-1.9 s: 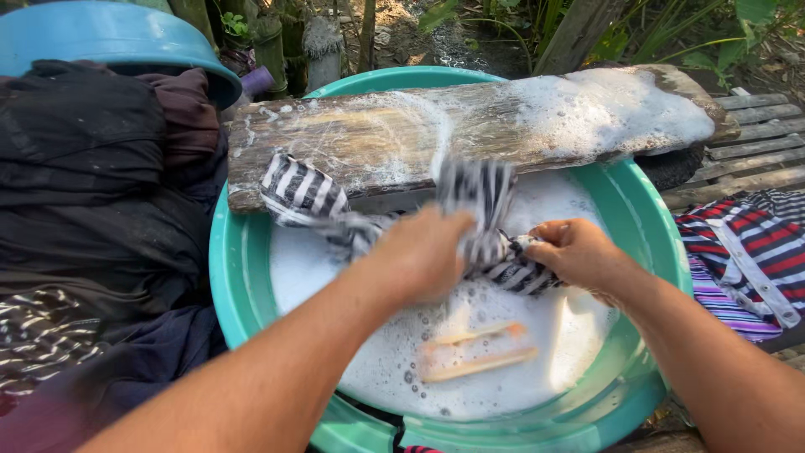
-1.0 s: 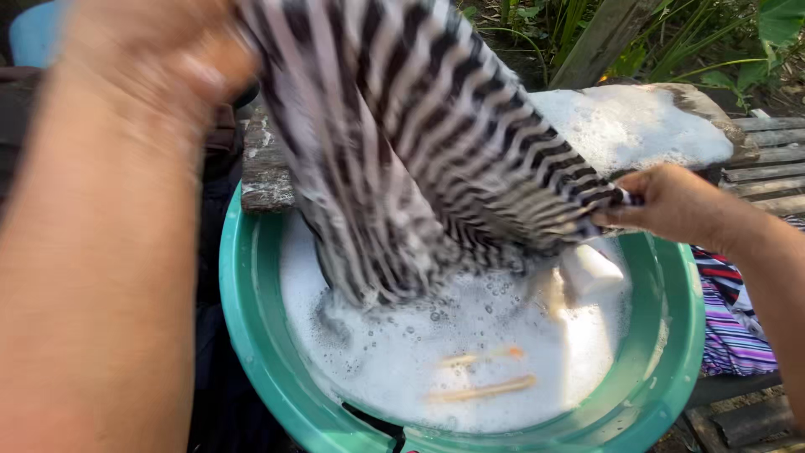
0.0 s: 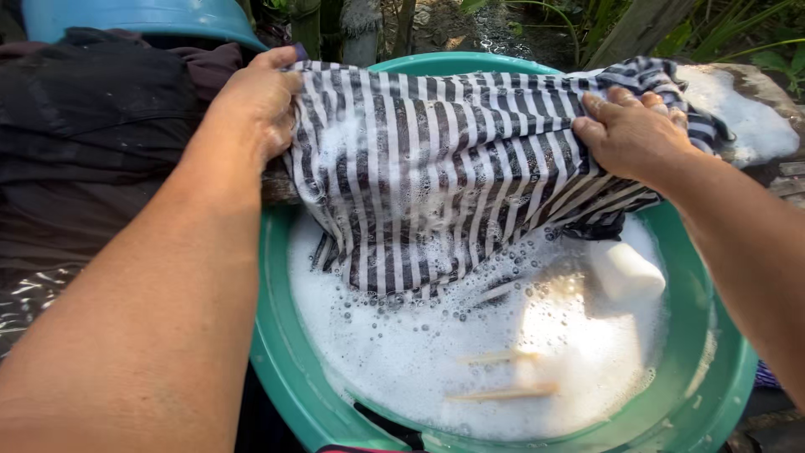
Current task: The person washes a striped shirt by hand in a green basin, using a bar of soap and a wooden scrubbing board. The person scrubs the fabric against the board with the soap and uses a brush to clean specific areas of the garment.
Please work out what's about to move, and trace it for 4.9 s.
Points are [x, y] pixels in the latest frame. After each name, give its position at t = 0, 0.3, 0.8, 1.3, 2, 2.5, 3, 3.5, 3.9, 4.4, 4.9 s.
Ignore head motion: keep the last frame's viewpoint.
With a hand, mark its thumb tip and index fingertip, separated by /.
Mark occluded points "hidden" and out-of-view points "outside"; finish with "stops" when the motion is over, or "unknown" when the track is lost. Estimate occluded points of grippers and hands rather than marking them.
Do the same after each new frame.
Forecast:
black-and-white striped shirt: [472, 164] [480, 163] [485, 145] [463, 169] [491, 166] [493, 164] [490, 165] [482, 165] [521, 160] [457, 179] [497, 163]
orange-and-white scrub brush: [503, 376] [503, 376] [516, 251] [466, 106] [540, 85] [615, 107] [599, 112] [527, 93] [391, 128] [460, 91] [607, 89]
left hand: [304, 74]/[295, 46] [322, 80]/[291, 44] [324, 85]/[318, 60] [365, 113]/[372, 94] [346, 83]/[359, 84] [340, 86]/[347, 88] [332, 91]/[335, 94] [342, 112]/[337, 99] [348, 106]/[348, 96] [345, 71]/[352, 64] [377, 117]/[369, 63]
right hand: [565, 120]/[575, 92] [486, 345]/[476, 293] [548, 259]/[530, 249] [461, 147]/[451, 87] [514, 133]/[522, 122] [573, 135]/[583, 110] [558, 124]/[567, 120] [513, 121]/[537, 102] [413, 164]/[432, 129] [478, 135]/[487, 112] [588, 118]/[595, 93]

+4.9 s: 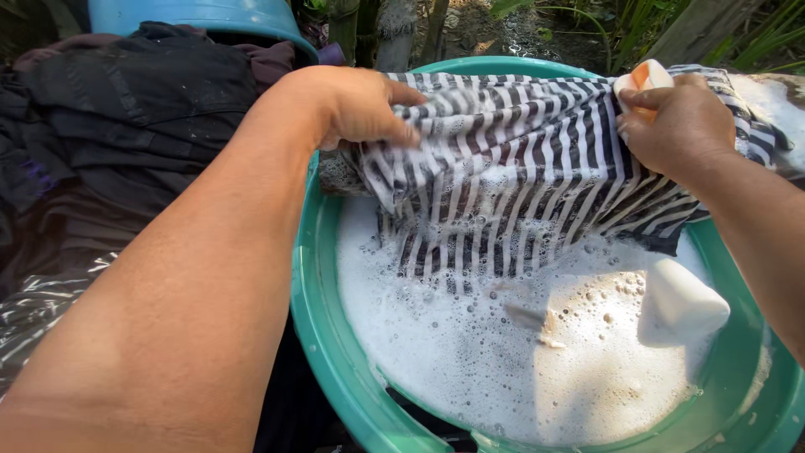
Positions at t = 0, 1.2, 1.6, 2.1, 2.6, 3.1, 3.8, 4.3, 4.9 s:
black-and-white striped shirt: [535, 164] [581, 145] [586, 152] [537, 157] [543, 155] [542, 183] [534, 158] [533, 151] [585, 152]
orange-and-white scrub brush: [643, 94] [473, 107] [487, 82] [630, 88] [623, 84] [501, 94] [611, 108] [616, 101] [505, 119]
left hand: [421, 118]/[411, 67] [360, 68]/[362, 70] [362, 72]/[361, 77] [354, 71]/[359, 78] [358, 70]/[360, 72] [366, 74]/[366, 77] [388, 69]/[354, 90] [445, 60]/[427, 37] [375, 86]/[352, 43]
right hand: [620, 123]/[626, 99] [480, 151]/[468, 139] [478, 124]/[497, 101] [606, 111]/[615, 98] [596, 104]/[602, 95] [496, 128]/[509, 107] [589, 135]/[594, 111] [594, 131]/[595, 108] [510, 145]/[529, 135]

